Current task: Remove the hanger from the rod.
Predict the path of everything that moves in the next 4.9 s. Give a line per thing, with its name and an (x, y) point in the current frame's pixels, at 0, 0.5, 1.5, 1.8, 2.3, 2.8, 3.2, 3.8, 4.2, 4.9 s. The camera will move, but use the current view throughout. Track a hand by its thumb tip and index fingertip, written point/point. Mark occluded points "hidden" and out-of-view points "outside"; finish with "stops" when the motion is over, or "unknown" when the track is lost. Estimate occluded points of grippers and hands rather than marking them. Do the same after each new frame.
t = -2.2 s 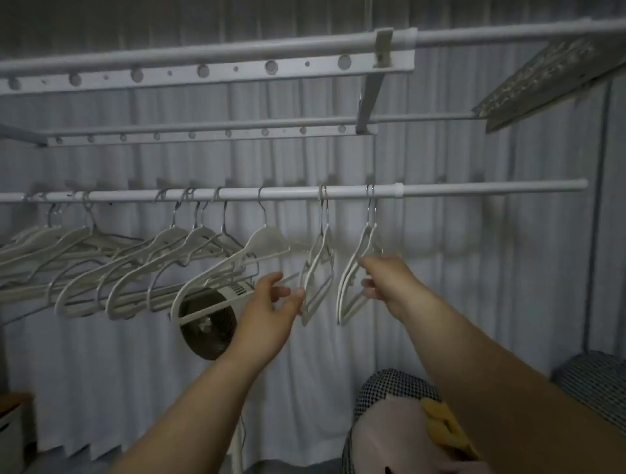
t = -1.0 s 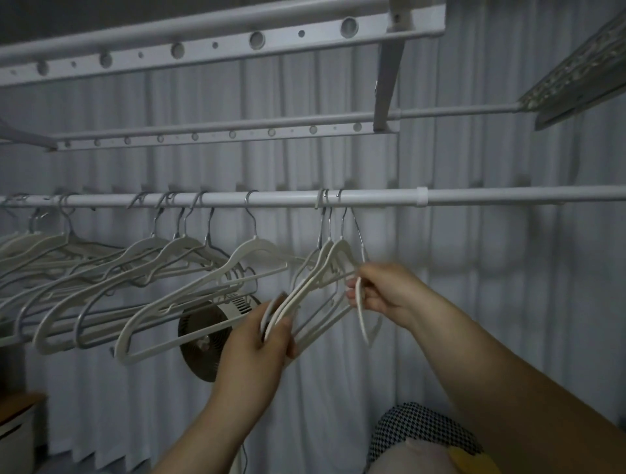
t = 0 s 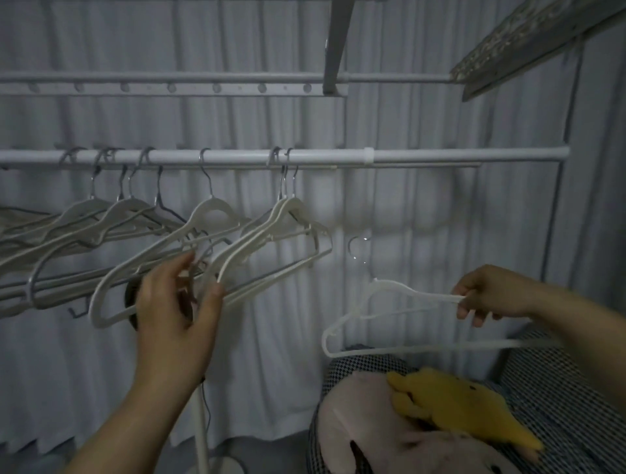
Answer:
white plastic hanger: (411, 318) (389, 354) (305, 249) (324, 231) (335, 250) (340, 252) (340, 252) (358, 253) (381, 249) (381, 249)
white plastic hanger: (279, 249) (283, 249) (283, 249) (283, 249) (283, 249) (283, 249) (283, 249) (284, 244) (301, 242) (284, 326)
left hand: (230, 279)/(203, 247) (335, 383)/(325, 318) (288, 205)/(289, 188) (316, 194)/(309, 185) (326, 227)/(319, 222) (303, 189)/(292, 197) (282, 247)/(264, 231) (252, 234)/(245, 234) (275, 216)/(275, 227) (216, 310)/(233, 323)
right hand: (460, 307)/(450, 310) (503, 346)/(490, 355) (381, 180)/(372, 152) (382, 166)/(370, 140) (376, 170)/(367, 139) (381, 169)/(371, 142) (326, 170)/(329, 144) (355, 173)/(342, 139) (359, 171)/(347, 141) (310, 230)/(296, 208)

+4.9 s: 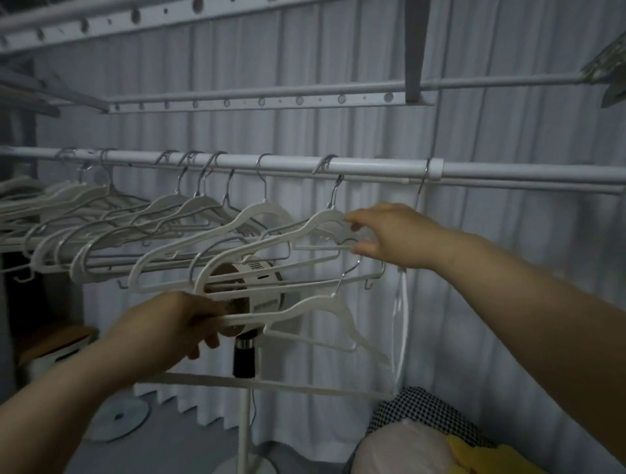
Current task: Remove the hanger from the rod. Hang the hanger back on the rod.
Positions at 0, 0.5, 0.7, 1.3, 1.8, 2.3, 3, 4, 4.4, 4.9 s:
white plastic hanger: (298, 347) outside outside outside (292, 298) (349, 270) (393, 301) stops
white plastic hanger: (298, 254) (298, 254) (298, 254) (298, 254) (298, 254) (298, 254) (322, 255) (323, 258) (338, 265) (285, 316)
left hand: (226, 313)/(234, 331) (100, 358)/(116, 322) (124, 400)/(130, 404) (197, 419)/(197, 441) (309, 260)/(315, 262) (360, 226)/(366, 236) (342, 202)/(336, 193) (305, 230)/(298, 239) (320, 234)/(314, 233) (255, 285)/(246, 301)
right hand: (347, 246)/(338, 221) (235, 275)/(257, 303) (197, 296)/(198, 326) (304, 251)/(307, 277) (424, 206)/(425, 169) (414, 183)/(415, 148) (396, 171)/(396, 136) (409, 177)/(391, 152) (412, 177)/(391, 153) (380, 188)/(370, 145)

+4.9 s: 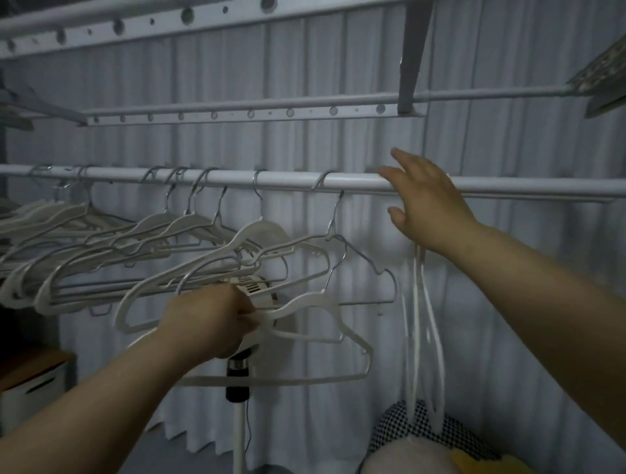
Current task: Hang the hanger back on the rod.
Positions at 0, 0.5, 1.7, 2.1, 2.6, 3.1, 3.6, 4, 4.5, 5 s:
white plastic hanger: (289, 342) outside outside (285, 316) (333, 287) (355, 309) (357, 304) (357, 299) (344, 299) (344, 299)
silver wire hanger: (308, 274) (308, 274) (308, 274) (308, 274) (308, 274) (308, 274) (305, 283) (313, 279) (328, 277) (266, 335)
left hand: (259, 313)/(250, 331) (109, 443)/(99, 464) (220, 384)/(236, 389) (309, 261)/(309, 278) (346, 242)/(347, 254) (371, 257)/(367, 271) (301, 241)/(289, 230) (274, 254)/(271, 264) (295, 243)/(293, 250) (208, 300)/(204, 320)
right hand: (388, 205)/(375, 160) (226, 317)/(243, 349) (345, 277)/(340, 277) (409, 218)/(411, 172) (411, 206)/(408, 172) (415, 214)/(412, 179) (374, 200)/(377, 162) (379, 200)/(373, 173) (382, 203)/(375, 173) (302, 240)/(292, 204)

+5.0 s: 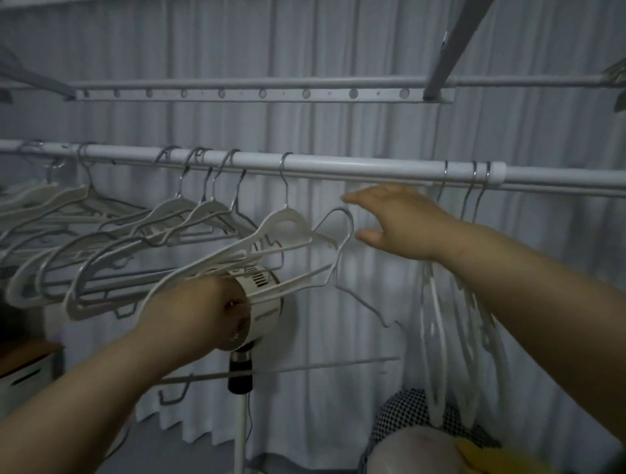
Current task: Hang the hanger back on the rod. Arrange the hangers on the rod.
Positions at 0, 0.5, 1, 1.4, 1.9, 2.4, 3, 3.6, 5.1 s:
silver wire hanger: (303, 332) outside outside outside (295, 324) (354, 288) (371, 305) (368, 296) (368, 296)
white plastic hanger: (254, 264) (254, 264) (254, 264) (254, 264) (254, 264) (254, 264) (254, 264) (254, 264) (315, 283)
silver wire hanger: (196, 254) (196, 254) (196, 254) (196, 254) (196, 254) (196, 254) (196, 254) (196, 254) (217, 246)
left hand: (248, 295)/(244, 317) (121, 435)/(111, 460) (195, 462)/(211, 427) (263, 466)/(282, 436) (307, 269)/(318, 267) (371, 234)/(381, 237) (392, 248)/(397, 248) (373, 247)/(369, 232) (172, 229)/(185, 240)
right hand: (349, 231)/(335, 191) (239, 323)/(247, 341) (243, 341)/(248, 369) (295, 288)/(288, 317) (414, 197)/(412, 179) (440, 190)/(441, 153) (437, 193)/(439, 155) (442, 188)/(440, 154) (312, 170)/(308, 155)

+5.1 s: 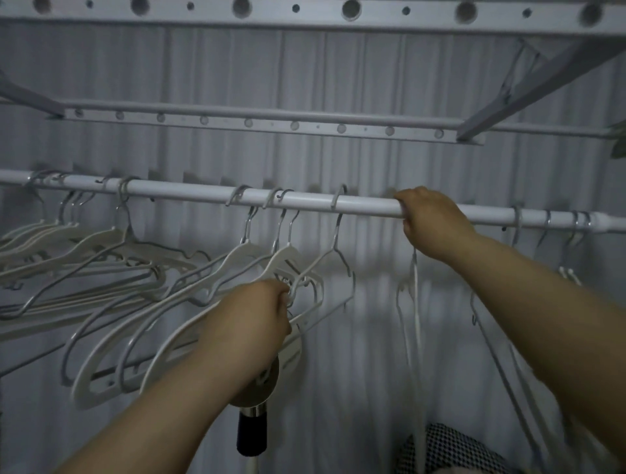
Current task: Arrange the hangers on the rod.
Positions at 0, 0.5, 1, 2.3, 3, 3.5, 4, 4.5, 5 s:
white plastic hanger: (413, 337) (440, 348) (440, 348) (440, 348) (440, 348) (440, 348) (440, 348) (445, 349) (489, 354)
silver wire hanger: (308, 303) (343, 331) (337, 441) outside (367, 340) (387, 347) (431, 349) (420, 347) (448, 362)
white plastic hanger: (240, 308) (240, 308) (240, 308) (240, 308) (240, 308) (240, 308) (240, 308) (254, 301) (276, 298)
left hand: (279, 290)/(287, 301) (320, 300)/(333, 310) (259, 431)/(290, 448) (303, 438)/(326, 431) (374, 272)/(388, 271) (394, 287)/(413, 291) (381, 272)/(374, 264) (238, 298)/(230, 267) (244, 292)/(229, 287)
right hand: (407, 216)/(395, 198) (419, 222)/(406, 192) (368, 302)/(358, 296) (359, 286)/(352, 281) (437, 234)/(423, 196) (442, 235)/(428, 194) (435, 227)/(432, 182) (392, 235)/(386, 195) (407, 234)/(395, 198)

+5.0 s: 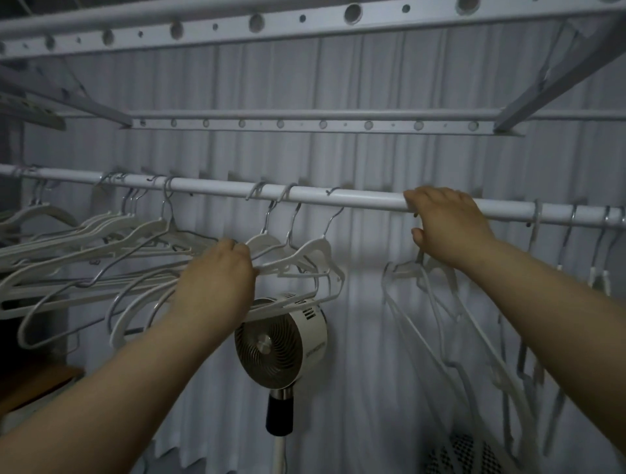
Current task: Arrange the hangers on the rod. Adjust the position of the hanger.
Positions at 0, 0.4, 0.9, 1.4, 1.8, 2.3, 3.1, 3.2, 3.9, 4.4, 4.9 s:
white plastic hanger: (474, 347) (461, 366) (461, 366) (461, 366) (461, 366) (461, 366) (461, 366) (461, 366) (461, 366) (414, 345) (386, 328)
silver wire hanger: (435, 352) (426, 368) (426, 368) (426, 368) (426, 368) (426, 368) (426, 368) (426, 368) (426, 368) (377, 342) (385, 318)
white plastic hanger: (284, 283) (295, 296) (292, 399) outside outside outside (313, 319) (331, 311) (357, 328) (355, 325) (368, 318)
left hand: (250, 274)/(238, 269) (263, 265)/(263, 271) (237, 348)/(225, 377) (137, 443)/(137, 454) (202, 465)/(218, 440) outside/(288, 378) (324, 279)/(341, 277) (338, 267)/(354, 264) (373, 282)/(381, 284) (315, 260)/(319, 247) (221, 260)/(221, 258)
right hand: (412, 227)/(402, 191) (412, 229)/(403, 192) (349, 277)/(343, 246) (298, 339)/(316, 367) (286, 331)/(293, 370) (301, 271)/(295, 299) (423, 221)/(425, 186) (424, 223)/(423, 186) (431, 227)/(425, 189) (372, 218)/(367, 178) (366, 209)/(371, 192)

